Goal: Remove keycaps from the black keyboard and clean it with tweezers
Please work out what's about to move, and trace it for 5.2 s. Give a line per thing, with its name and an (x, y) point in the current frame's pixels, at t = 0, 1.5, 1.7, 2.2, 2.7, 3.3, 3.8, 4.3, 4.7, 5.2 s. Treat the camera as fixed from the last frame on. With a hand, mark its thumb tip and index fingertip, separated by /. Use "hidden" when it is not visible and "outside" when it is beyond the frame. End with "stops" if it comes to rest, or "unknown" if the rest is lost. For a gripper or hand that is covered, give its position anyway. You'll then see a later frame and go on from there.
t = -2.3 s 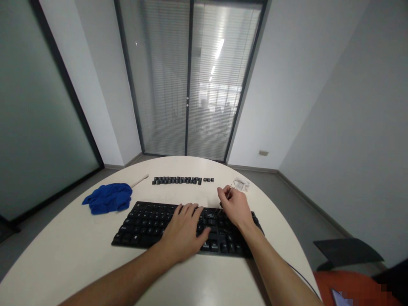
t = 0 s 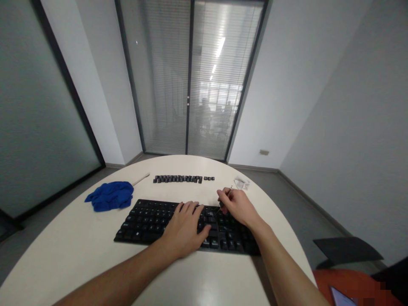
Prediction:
wire keycap puller with black handle: (227, 196) (229, 202) (227, 200) (222, 198) (217, 198) (217, 195) stops
wide black keycap: hidden hidden hidden hidden hidden hidden (207, 201) (162, 183) stops
left hand: (208, 225)/(204, 208) (208, 225)/(205, 208) (208, 225)/(206, 208) (208, 225)/(206, 207) (208, 225)/(205, 207) (209, 226)/(206, 208) (209, 225)/(206, 207) (208, 225)/(205, 207) (209, 224)/(205, 206) (167, 188)/(171, 184)
right hand: (218, 191)/(222, 206) (214, 208)/(224, 207) (211, 206)/(220, 208) (208, 202)/(216, 206) (206, 201)/(213, 206) (211, 194)/(213, 206) (214, 191)/(214, 203) stops

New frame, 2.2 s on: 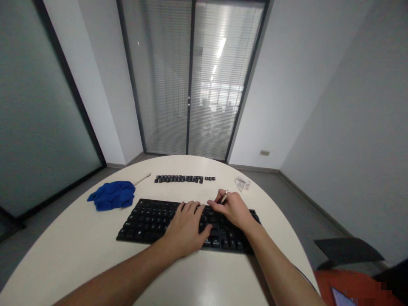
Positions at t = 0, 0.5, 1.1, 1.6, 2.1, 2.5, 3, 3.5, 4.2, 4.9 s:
wide black keycap: hidden hidden hidden (209, 200) (164, 183) (164, 183) (166, 184) (168, 185) (189, 196) (207, 192)
left hand: (209, 225)/(207, 207) (210, 225)/(206, 207) (210, 225)/(207, 208) (210, 225)/(207, 207) (210, 225)/(206, 207) (210, 224)/(206, 206) (168, 188)/(172, 184) (165, 186)/(169, 185) (185, 197)/(192, 196) (204, 193)/(207, 191)
right hand: (209, 202)/(217, 206) (207, 201)/(214, 206) (212, 194)/(214, 206) (215, 191)/(215, 203) stops

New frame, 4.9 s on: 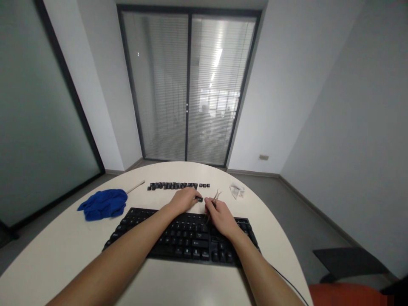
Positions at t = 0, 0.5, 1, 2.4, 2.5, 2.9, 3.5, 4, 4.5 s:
wire keycap puller with black handle: (214, 202) (213, 202) (214, 201) (214, 202) (213, 202) (213, 201) (219, 200) stops
wide black keycap: (200, 200) (202, 199) (201, 200) (202, 200) (203, 200) (203, 196) (203, 189) (202, 189) (199, 188)
left hand: (197, 200)/(201, 198) (202, 204)/(202, 196) (202, 203)/(204, 201) (200, 200)/(203, 199) (201, 199)/(204, 199) (203, 197)/(205, 195) (203, 191)/(203, 190) (200, 189)/(201, 183) (157, 185)/(159, 184)
right hand: (206, 197)/(206, 212) (206, 198)/(206, 212) (206, 197)/(206, 213) (206, 197)/(206, 212) (206, 197)/(206, 212) (206, 197)/(206, 212) (214, 192)/(211, 211) (219, 190)/(213, 208) (217, 191)/(214, 209)

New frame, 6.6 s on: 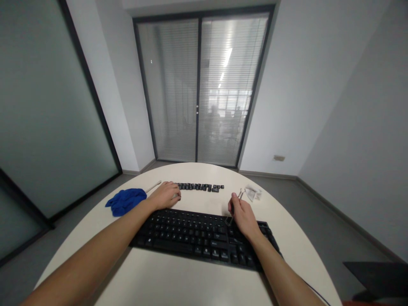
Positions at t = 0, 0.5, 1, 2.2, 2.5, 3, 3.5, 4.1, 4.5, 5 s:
small black keycap: (178, 196) (180, 199) (180, 198) (176, 189) (175, 188) (176, 188) hidden hidden hidden hidden
left hand: (181, 197)/(180, 199) (185, 203)/(184, 201) (181, 201)/(182, 200) (177, 191)/(178, 190) (177, 189)/(178, 189) (177, 189)/(177, 188) (207, 214)/(206, 204) (219, 246)/(218, 225) (220, 243)/(217, 223) (220, 242)/(217, 223)
right hand: (233, 193)/(230, 212) (232, 193)/(229, 212) (233, 193)/(230, 212) (232, 194)/(229, 212) (232, 194)/(230, 212) (232, 193)/(229, 212) (230, 194)/(228, 206) (226, 198)/(230, 205) (225, 201)/(228, 208) (223, 202)/(227, 211)

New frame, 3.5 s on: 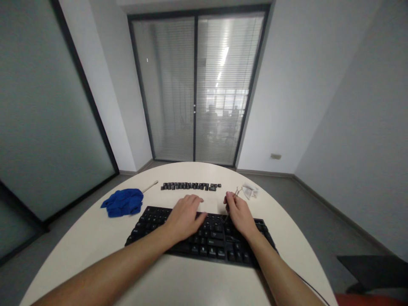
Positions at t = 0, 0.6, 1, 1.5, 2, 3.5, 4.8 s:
wire keycap puller with black handle: (234, 198) (231, 203) (233, 203) (231, 202) (232, 201) (223, 207) (228, 204)
left hand: (204, 212)/(203, 203) (216, 244)/(215, 223) (217, 241)/(214, 221) stops
right hand: (227, 192)/(225, 204) (223, 196)/(227, 204) (222, 200)/(225, 206) (220, 200)/(225, 209) (221, 199)/(225, 209) (214, 211)/(219, 216) (219, 207)/(222, 215)

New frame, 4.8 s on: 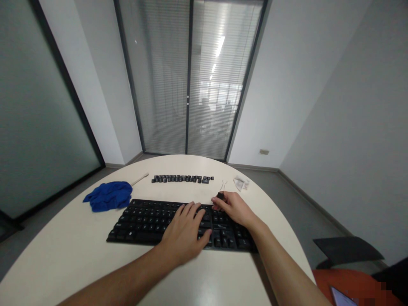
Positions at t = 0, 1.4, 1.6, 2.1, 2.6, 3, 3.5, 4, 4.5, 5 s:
wire keycap puller with black handle: (221, 196) (215, 197) (215, 197) (215, 196) (215, 198) (215, 204) (226, 193) (223, 183) (216, 176) (213, 176)
small black keycap: hidden hidden hidden (201, 211) (200, 206) (200, 206) (213, 193) (217, 186) (213, 181) (211, 181)
left hand: (208, 230)/(206, 212) (202, 213)/(200, 203) (201, 213)/(199, 205) (202, 216)/(204, 212) (201, 206)/(198, 206) (203, 208)/(198, 208) (198, 216)/(200, 207) (200, 220)/(203, 207) stops
right hand: (212, 198)/(215, 207) (205, 197)/(203, 202) (205, 196)/(203, 201) (206, 195)/(204, 198) (207, 198)/(204, 198) (202, 211)/(200, 207) (215, 196)/(215, 193) (222, 188)/(219, 185) (217, 184)/(214, 180) (213, 183)/(211, 180)

